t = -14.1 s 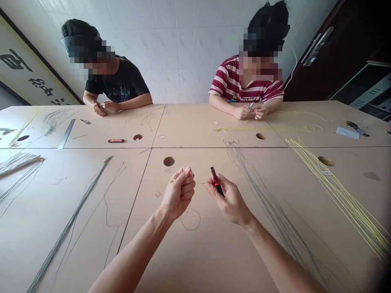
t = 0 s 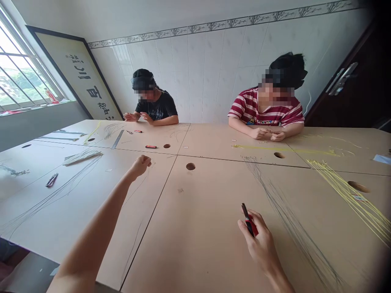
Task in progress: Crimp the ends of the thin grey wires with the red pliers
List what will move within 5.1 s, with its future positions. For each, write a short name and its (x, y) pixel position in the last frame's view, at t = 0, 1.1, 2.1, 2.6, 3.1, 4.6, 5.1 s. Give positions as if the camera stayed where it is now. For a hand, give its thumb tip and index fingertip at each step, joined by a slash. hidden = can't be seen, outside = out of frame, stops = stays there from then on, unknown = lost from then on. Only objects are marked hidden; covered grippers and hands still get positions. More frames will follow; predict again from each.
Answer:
red and black pliers: (249, 221) (221, 159) (231, 155) (222, 156) (223, 156) (225, 157) (232, 154)
thin grey wire: (145, 216) (215, 160) (223, 164) (215, 167) (215, 167) (218, 166) (217, 160)
left hand: (151, 160)/(150, 161) (215, 153)/(210, 153) (219, 159)/(216, 161) (210, 154)/(215, 158) (212, 152)/(213, 159) (214, 152)/(214, 159) (212, 151)/(212, 156)
right hand: (240, 217)/(240, 212) (215, 152)/(214, 158) (222, 151)/(222, 159) (213, 157)/(215, 164) (213, 157)/(215, 163) (216, 155)/(218, 163) (221, 153)/(223, 160)

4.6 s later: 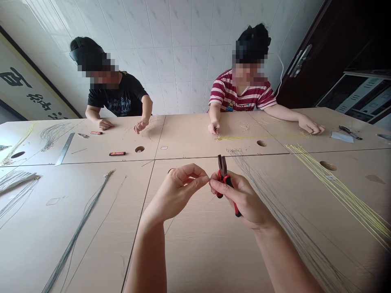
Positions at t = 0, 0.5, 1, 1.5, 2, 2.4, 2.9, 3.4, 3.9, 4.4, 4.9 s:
red and black pliers: (225, 179) (234, 175) (230, 177) (222, 177) (220, 177) (232, 173) (234, 174) (230, 175) (230, 175) (231, 176) (237, 175)
thin grey wire: (210, 180) (208, 171) (214, 171) (210, 169) (210, 171) (214, 171) (215, 174) (212, 174) (212, 174) (214, 175) (216, 172)
left hand: (208, 176)/(210, 186) (204, 171)/(205, 179) (212, 173)/(216, 178) (207, 171)/(212, 177) (206, 173)/(217, 177) (205, 176)/(215, 179) (213, 174)/(214, 181) (209, 172)/(210, 183) (209, 169)/(211, 180) (212, 172)/(213, 181) (212, 170)/(211, 178)
right hand: (211, 179)/(215, 189) (219, 175)/(221, 184) (218, 176)/(216, 178) (219, 179)/(216, 178) (215, 179)/(212, 178) (219, 172)/(218, 176) (218, 174)/(217, 178) (215, 176)/(214, 179) (216, 175)/(218, 182) (217, 177)/(218, 185) (222, 176)/(223, 182)

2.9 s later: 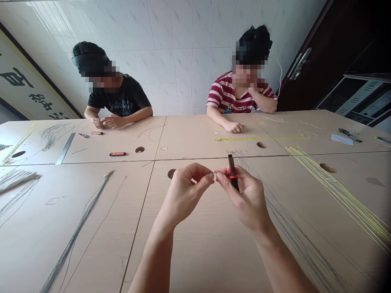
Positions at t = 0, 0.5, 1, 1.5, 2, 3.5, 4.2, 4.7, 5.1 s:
left hand: (213, 175)/(214, 181) (209, 173)/(210, 183) (209, 170)/(210, 181) (212, 173)/(213, 182) (212, 171)/(211, 179) (219, 166)/(218, 175) (218, 172)/(213, 184) (210, 175)/(208, 182) (205, 174)/(205, 181)
right hand: (218, 174)/(217, 178) (214, 177)/(213, 180) (216, 176)/(218, 183) (217, 178)/(218, 185) (222, 176)/(223, 183) (224, 174)/(224, 177) (223, 174)/(224, 179) (220, 179)/(224, 185) (220, 179)/(225, 186)

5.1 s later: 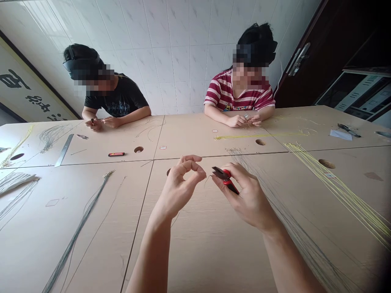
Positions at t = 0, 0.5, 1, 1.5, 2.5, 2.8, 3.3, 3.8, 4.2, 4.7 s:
red and black pliers: (225, 178) (223, 180) (222, 181) (222, 181) (224, 178) (240, 170) (248, 168) (245, 175) (248, 169) (237, 176)
thin grey wire: (208, 177) (208, 179) (208, 179) (208, 180) (209, 177) (222, 172) (204, 159) (221, 171) (224, 186) (200, 166)
left hand: (202, 173)/(202, 180) (205, 174)/(208, 183) (206, 174)/(209, 182) (206, 175)/(205, 183) (207, 167)/(210, 172) (222, 188)/(221, 206) (140, 148)/(146, 142) (210, 170)/(222, 181) (223, 213)/(230, 273) (136, 153)/(153, 146)
right hand: (217, 178)/(222, 184) (215, 179)/(218, 185) (216, 181)/(219, 187) (216, 181)/(222, 187) (215, 177)/(220, 184) (226, 168)/(227, 172) (231, 165)/(232, 171) (229, 171)/(231, 175) (233, 165)/(233, 170) (223, 173)/(225, 178)

